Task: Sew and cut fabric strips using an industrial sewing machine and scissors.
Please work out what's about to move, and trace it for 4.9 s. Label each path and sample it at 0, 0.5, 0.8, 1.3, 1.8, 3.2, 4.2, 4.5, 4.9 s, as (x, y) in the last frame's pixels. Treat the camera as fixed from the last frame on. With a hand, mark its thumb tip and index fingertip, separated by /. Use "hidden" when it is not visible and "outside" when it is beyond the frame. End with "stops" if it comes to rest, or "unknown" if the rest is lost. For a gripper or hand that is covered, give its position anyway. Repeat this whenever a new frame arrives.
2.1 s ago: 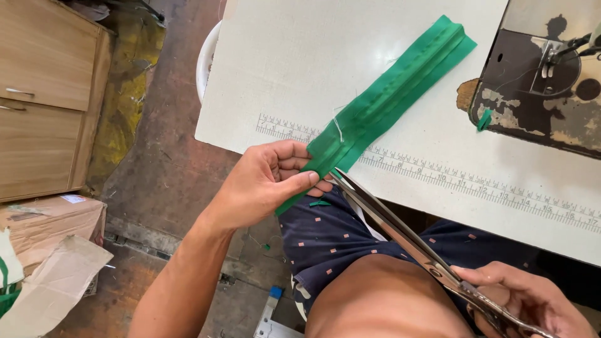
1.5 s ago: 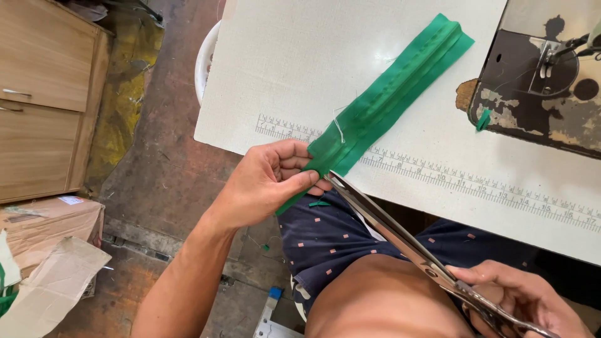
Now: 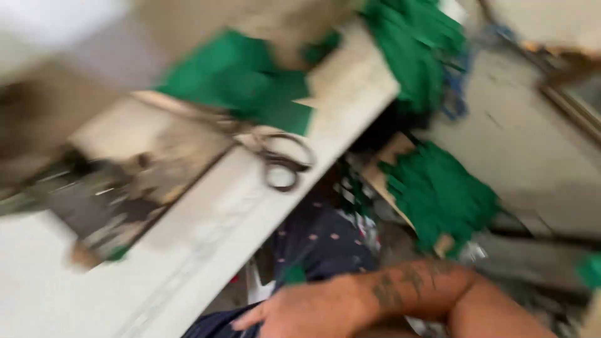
narrow green zipper strip: hidden hidden hidden hidden hidden (68, 320) (13, 313) stops
green fabric piece: hidden hidden hidden hidden hidden hidden hidden (289, 263) (225, 307)

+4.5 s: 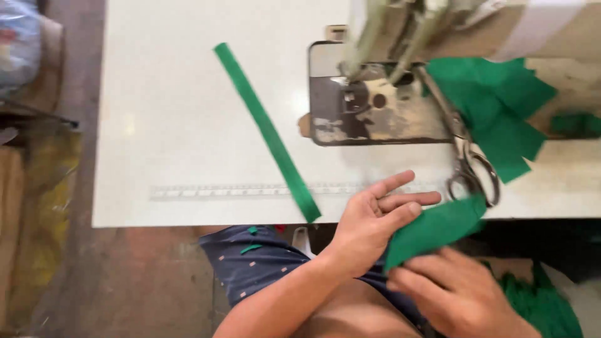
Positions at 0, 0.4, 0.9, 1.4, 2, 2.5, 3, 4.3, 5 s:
green fabric piece: (434, 230) (361, 224) (378, 212) (370, 193) (386, 240) (354, 232) (371, 207) (312, 198) (278, 148)
left hand: (419, 207)/(419, 179) (344, 209)/(341, 193) (376, 225)/(359, 192) (362, 210)/(363, 189) (355, 217)/(382, 215) (362, 209)/(365, 209) (367, 227)/(365, 185) (276, 120)/(274, 134) (248, 82)/(246, 88)
right hand: (404, 287)/(396, 270) (398, 215)/(369, 185) (385, 221)/(386, 208) (374, 205)/(379, 188) (383, 220)/(376, 214) (388, 225)/(387, 177) (373, 201)/(377, 194) (331, 236)/(328, 233) (310, 222)/(311, 211)

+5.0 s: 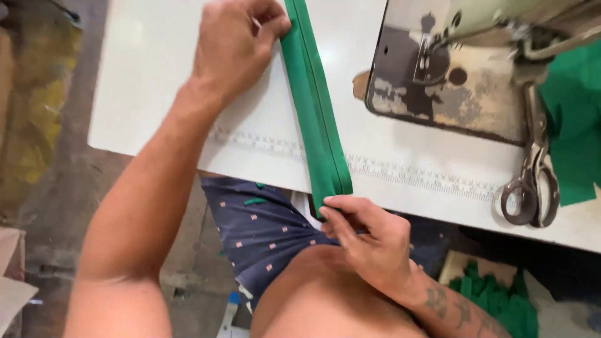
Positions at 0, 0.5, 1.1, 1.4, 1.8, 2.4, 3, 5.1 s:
narrow green zipper strip: (321, 89) (321, 89) (321, 89) (321, 89) (367, 76) (418, 91) (426, 90) (404, 107)
green fabric piece: (308, 117) (312, 112) (313, 113) (316, 111) (344, 134) (378, 140) (378, 140) (363, 150)
left hand: (288, 20)/(284, 28) (292, 21)/(282, 29) (292, 23)/(284, 32) (298, 22)/(289, 17) (353, 95)/(345, 40) (395, 110)/(397, 63) (397, 115)/(406, 65) (391, 113)/(400, 78)
right hand: (327, 213)/(330, 202) (337, 208)/(338, 193) (339, 208)/(340, 195) (340, 207)/(339, 194) (343, 223)/(338, 218) (380, 153)/(404, 105) (370, 158)/(399, 99) (488, 66)/(423, 68)

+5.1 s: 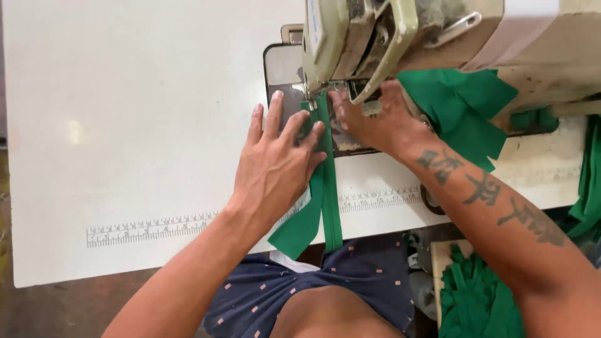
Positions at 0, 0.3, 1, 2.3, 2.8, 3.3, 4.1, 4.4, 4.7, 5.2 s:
narrow green zipper strip: (327, 150) (328, 144) (331, 141) (325, 140) (333, 134) (335, 130) (335, 129) (334, 127) (335, 125) (337, 111)
green fabric piece: (312, 192) (315, 187) (313, 189) (310, 165) (328, 175) (321, 174) (318, 172) (321, 167) (322, 164) (326, 144)
left hand: (323, 154)/(319, 124) (325, 155)/(323, 125) (327, 156)/(324, 126) (323, 195)/(296, 168) (355, 223)/(321, 231) (319, 139)/(320, 121) (327, 150)/(326, 123) (325, 150)/(325, 123) (323, 150)/(326, 123) (337, 199)/(317, 175)
right hand: (389, 88)/(342, 102) (416, 116)/(426, 101) (513, 138)/(548, 114) (399, 118)/(409, 99) (340, 177)/(326, 158) (335, 180)/(324, 167) (335, 180)/(325, 167) (336, 183)/(325, 166) (335, 176)/(325, 165) (339, 166)/(325, 149)

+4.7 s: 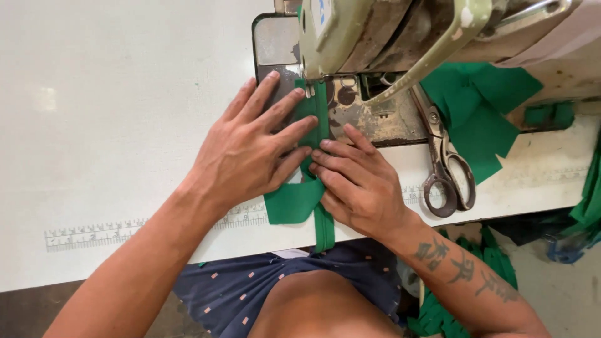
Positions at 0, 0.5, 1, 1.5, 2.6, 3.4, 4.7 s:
narrow green zipper strip: (323, 127) (326, 112) (333, 122) (328, 120) (327, 116) (329, 109) (334, 112)
green fabric piece: (308, 164) (313, 144) (315, 142) (313, 139) (314, 137) (316, 119) (316, 120)
left hand: (309, 152)/(314, 121) (322, 210)/(301, 179) (337, 220)/(310, 223) (299, 147)/(298, 137) (323, 174)/(316, 147) (311, 161)/(316, 129) (313, 172)/(323, 157)
right hand: (321, 183)/(311, 169) (326, 170)/(311, 150) (333, 223)/(320, 191) (329, 210)/(316, 193) (330, 219)/(316, 201) (330, 206)/(321, 187) (332, 218)/(334, 188)

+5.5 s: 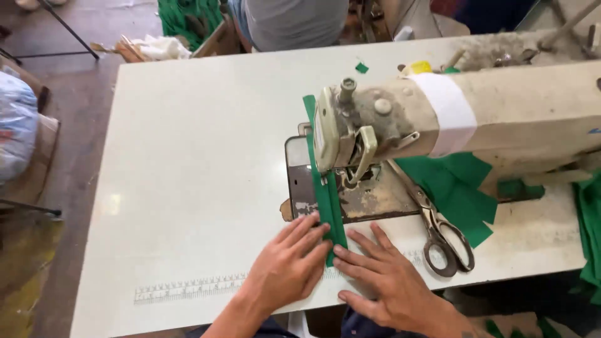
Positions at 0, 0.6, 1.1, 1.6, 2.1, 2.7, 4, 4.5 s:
narrow green zipper strip: (331, 188) (332, 169) (329, 173) (325, 173) (317, 162) (317, 154) (312, 116) (308, 120)
green fabric piece: (321, 197) (324, 179) (319, 179) (315, 175) (311, 163) (313, 164) (310, 136) (309, 143)
left hand: (329, 267)/(332, 248) (326, 252)/(331, 238) (325, 255)/(325, 239) (321, 245)/(320, 228) (316, 225)/(316, 209) (315, 147)/(319, 120) (314, 132)/(316, 102) (316, 134)/(311, 103)
right hand: (338, 301)/(331, 266) (344, 272)/(337, 235) (338, 273)/(331, 237) (336, 254)/(328, 227) (333, 232)/(324, 207) (324, 225)/(320, 197) unknown

